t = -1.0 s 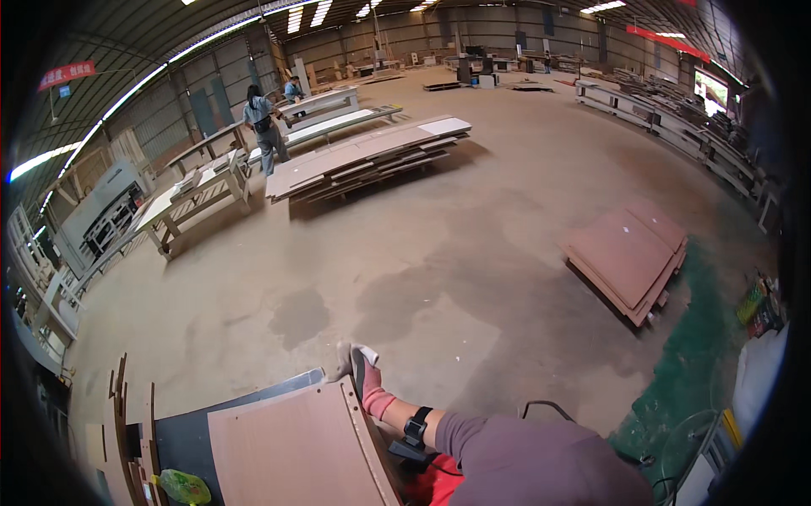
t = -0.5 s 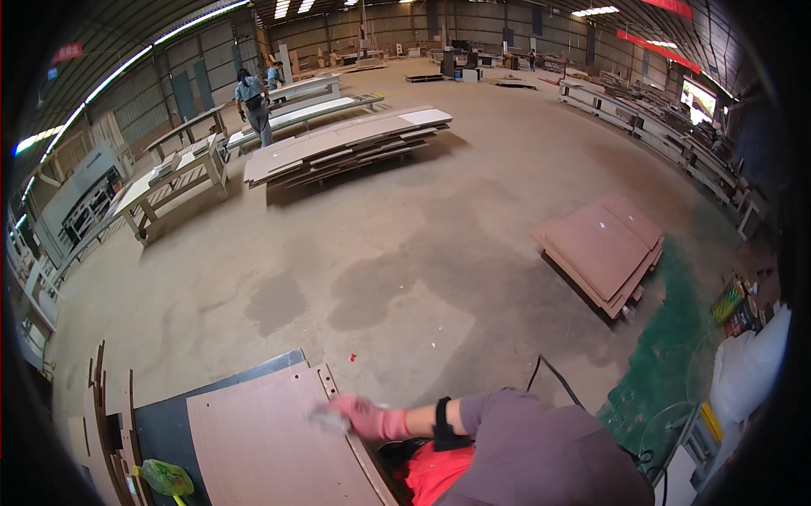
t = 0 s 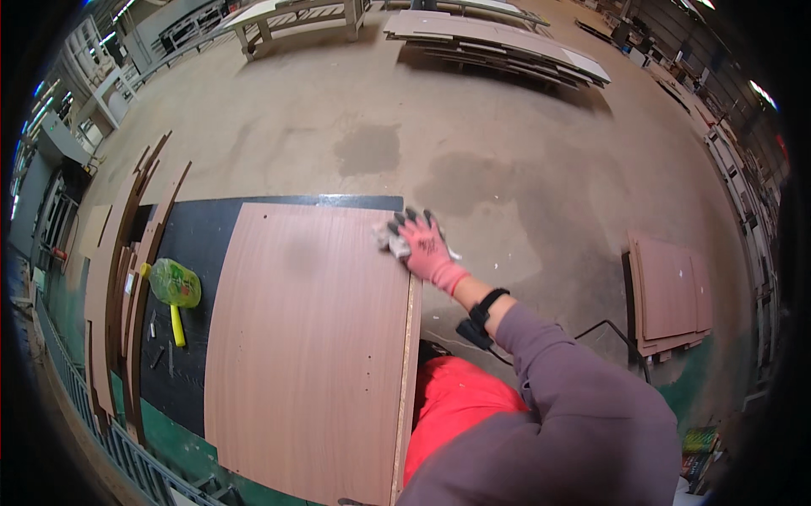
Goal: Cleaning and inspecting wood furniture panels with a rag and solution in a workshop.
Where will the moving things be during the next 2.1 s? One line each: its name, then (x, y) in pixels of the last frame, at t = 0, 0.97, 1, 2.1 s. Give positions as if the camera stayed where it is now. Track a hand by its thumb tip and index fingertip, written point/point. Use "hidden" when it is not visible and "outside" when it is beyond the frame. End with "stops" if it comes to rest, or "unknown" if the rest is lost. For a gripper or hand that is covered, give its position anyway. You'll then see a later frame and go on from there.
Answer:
grey-white cleaning rag: (393, 238) (442, 377) (439, 361) (244, 416)
left hand: (279, 503)/(269, 502) outside outside outside
right hand: (404, 247)/(400, 223) (468, 388)/(438, 373) (465, 354)/(438, 344) (254, 437)/(236, 428)

